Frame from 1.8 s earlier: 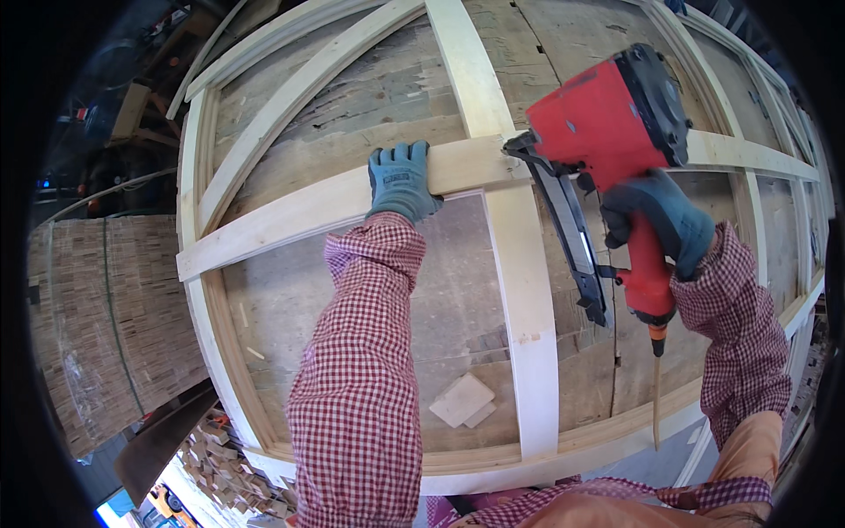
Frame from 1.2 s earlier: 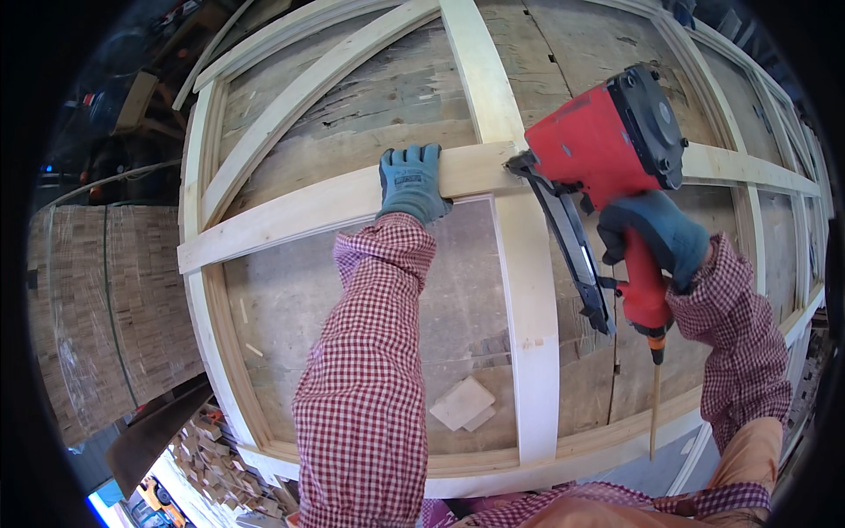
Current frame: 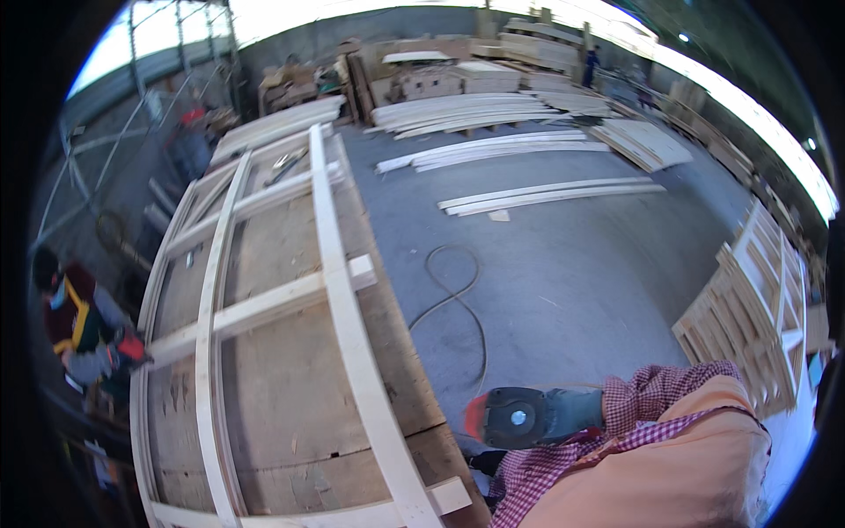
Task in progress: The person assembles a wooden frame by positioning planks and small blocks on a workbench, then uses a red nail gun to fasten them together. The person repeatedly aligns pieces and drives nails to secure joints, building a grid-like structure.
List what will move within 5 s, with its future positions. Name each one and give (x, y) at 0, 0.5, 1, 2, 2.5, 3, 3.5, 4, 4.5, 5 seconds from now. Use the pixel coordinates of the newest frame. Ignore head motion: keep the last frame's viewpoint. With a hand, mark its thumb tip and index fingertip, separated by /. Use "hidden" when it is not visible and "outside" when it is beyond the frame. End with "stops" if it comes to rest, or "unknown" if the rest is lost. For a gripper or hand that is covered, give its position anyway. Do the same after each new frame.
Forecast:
red nail gun: (508, 417) (588, 398) (553, 335) (485, 231) (422, 181) (366, 193) (365, 227) (364, 222) stops
pair of small wooden blocks: hidden hidden (365, 421) (298, 256) (285, 199) stops
long pale wooden plank: (337, 280) (337, 280) (337, 280) (337, 280) (337, 280) (337, 280) (337, 280) (337, 280) (337, 280) (320, 261)
small wooden block: (360, 272) (360, 272) (360, 272) (360, 272) (360, 272) (360, 272) (349, 271) (349, 270) (350, 277) (340, 257)
left hand: (425, 475)/(391, 481) (347, 509)/outside (381, 413)/(349, 437) (297, 235)/(292, 249) (361, 258)/(353, 276) (366, 289)/(369, 296) (365, 281)/(366, 289) (363, 280)/(364, 286) (366, 284)/(365, 291) (343, 300)/(307, 304)
right hand: (534, 442)/(524, 422) (600, 426)/(606, 426) (587, 379)/(591, 381) (477, 240)/(484, 241) (421, 188)/(425, 189) (380, 189)/(379, 192) (378, 223)/(370, 226) (378, 218)/(373, 220) stops

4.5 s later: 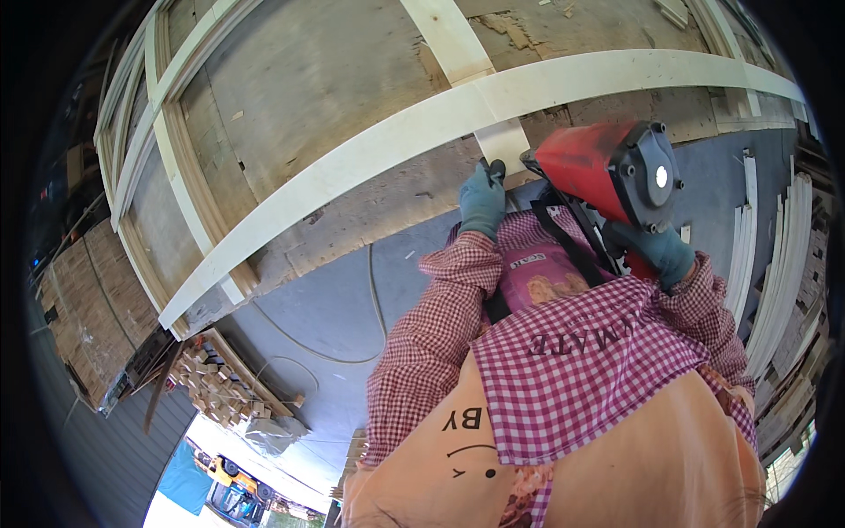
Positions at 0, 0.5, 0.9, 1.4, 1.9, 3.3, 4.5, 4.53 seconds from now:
red nail gun: (611, 182) (612, 183) (615, 192) (598, 105) (607, 122) (676, 96) outside outside
left hand: (495, 171)/(489, 167) (437, 148)/(403, 87) (434, 153)/(412, 107) (436, 151)/(416, 105) (438, 151)/(418, 108) (450, 138)/(420, 118) outside outside
right hand: (611, 226)/(606, 219) (613, 224)/(612, 226) (617, 231)/(618, 239) (607, 173)/(616, 175) (609, 167)/(614, 188) (680, 139)/(668, 125) outside outside

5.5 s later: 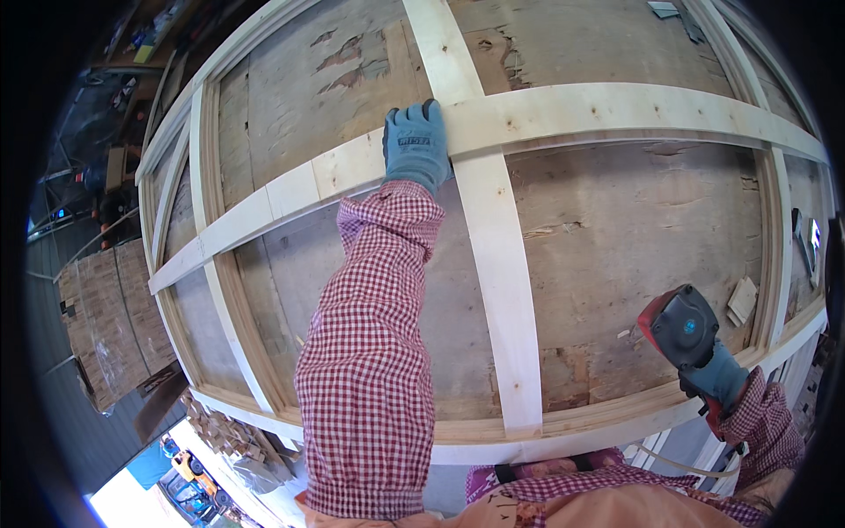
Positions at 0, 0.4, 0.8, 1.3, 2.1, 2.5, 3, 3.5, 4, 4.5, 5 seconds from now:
red nail gun: (681, 327) (661, 314) (653, 326) (643, 316) stops
long knotty wooden plank: (470, 125) (459, 131) (462, 129) (454, 128) (449, 131) (475, 128) (473, 128) (471, 130) (464, 137) (466, 132) (473, 119)
left hand: (443, 150)/(431, 107) (432, 164)/(417, 108) (429, 167)/(415, 106) (427, 168)/(410, 107) (425, 168)/(408, 107) (425, 169)/(409, 111) (432, 171)/(420, 119) (435, 174)/(414, 124) (434, 170)/(416, 123) (420, 173)/(400, 108) (505, 289)/(456, 263)
right hand: (676, 365)/(677, 355) (674, 362)/(674, 369) (671, 371)/(672, 369) (632, 351)/(657, 305) (658, 145)/(644, 65) (651, 146)/(636, 87) (650, 145)/(638, 84) (665, 142)/(652, 80) (674, 137)/(652, 75) (646, 124)/(629, 69) (659, 232)/(681, 191)

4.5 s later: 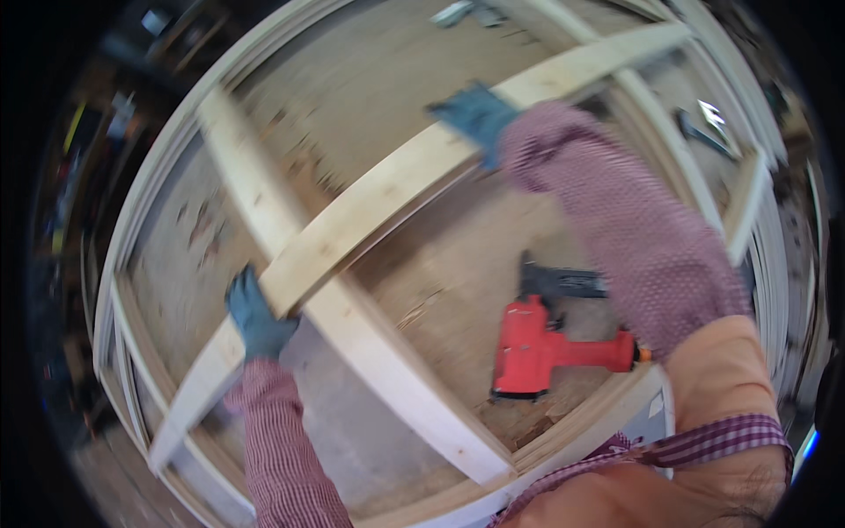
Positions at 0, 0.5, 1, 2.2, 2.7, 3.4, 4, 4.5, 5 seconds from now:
red nail gun: (544, 341) (544, 341) (544, 341) (544, 341) (547, 323) (551, 319) (533, 326) (432, 290) (471, 293)
left hand: (294, 311)/(250, 267) (408, 375)/(351, 378) (394, 373)/(341, 375) (413, 361)/(361, 369) (302, 346)/(248, 327) (300, 299)/(250, 272) (294, 311)/(247, 273) (291, 325)/(255, 282) (271, 247)/(274, 259)
right hand: (466, 149)/(424, 108) (521, 251)/(523, 198) (598, 385)/(603, 366) (578, 358)/(583, 309) (565, 343)/(565, 294) (575, 328)/(572, 288) (569, 343)/(565, 300) (497, 325)/(498, 315) (504, 336)/(498, 316)

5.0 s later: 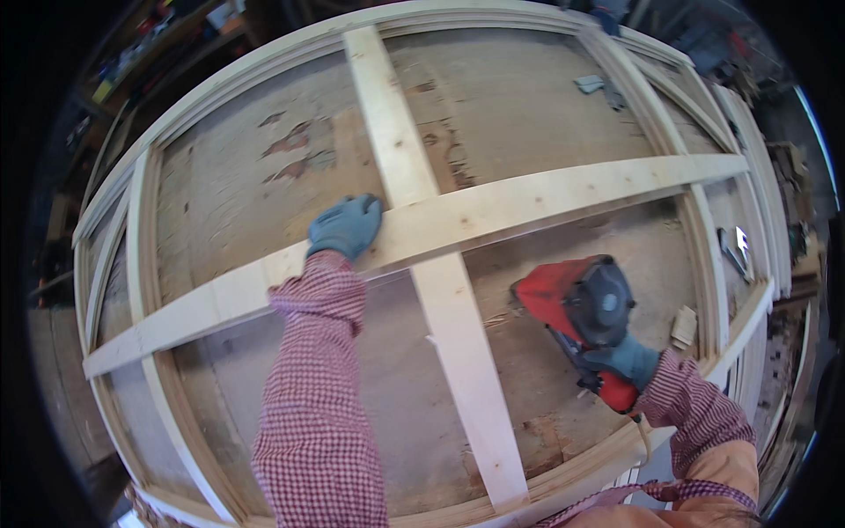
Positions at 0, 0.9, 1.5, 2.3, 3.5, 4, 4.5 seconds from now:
red nail gun: (581, 310) (565, 301) (553, 290) (523, 277) (714, 473) (736, 443) (736, 388)
left hand: (374, 201)/(358, 216) (351, 217)/(340, 226) (346, 214)/(339, 209) (446, 366)/(416, 370) (457, 386)/(417, 371) (680, 417)/(672, 415) (697, 375)/(682, 380)
right hand: (580, 359)/(575, 342) (565, 352)/(565, 339) (565, 347)/(557, 334) (547, 340)/(539, 324) (692, 499)/(698, 474) (722, 458)/(721, 448) (726, 404)/(725, 392)

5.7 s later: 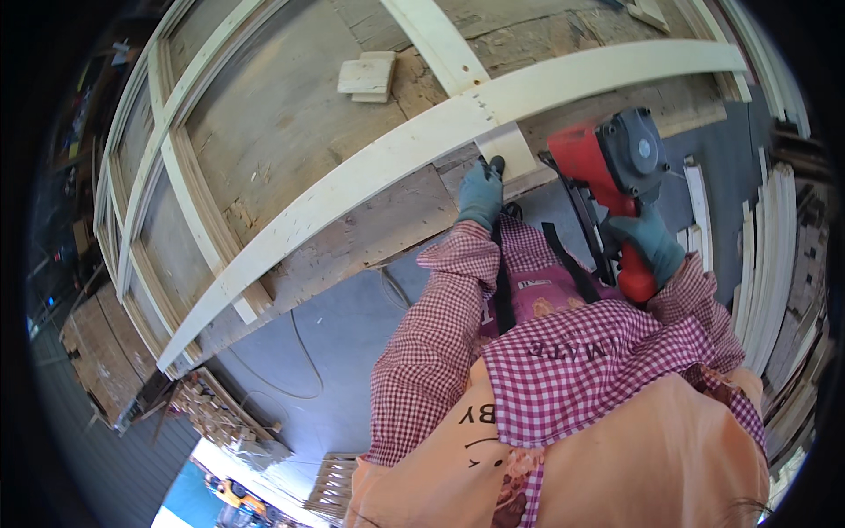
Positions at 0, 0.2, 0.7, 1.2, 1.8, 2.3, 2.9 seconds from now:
red nail gun: (611, 178) (620, 172) (603, 115) (586, 96) (595, 114) (557, 87) (553, 111)
right hand: (608, 222)/(607, 190) (621, 225)/(613, 195) (612, 171)/(608, 164) (594, 144)/(597, 146) (607, 166)/(614, 179) (571, 149)/(577, 152) (568, 163)/(572, 170)

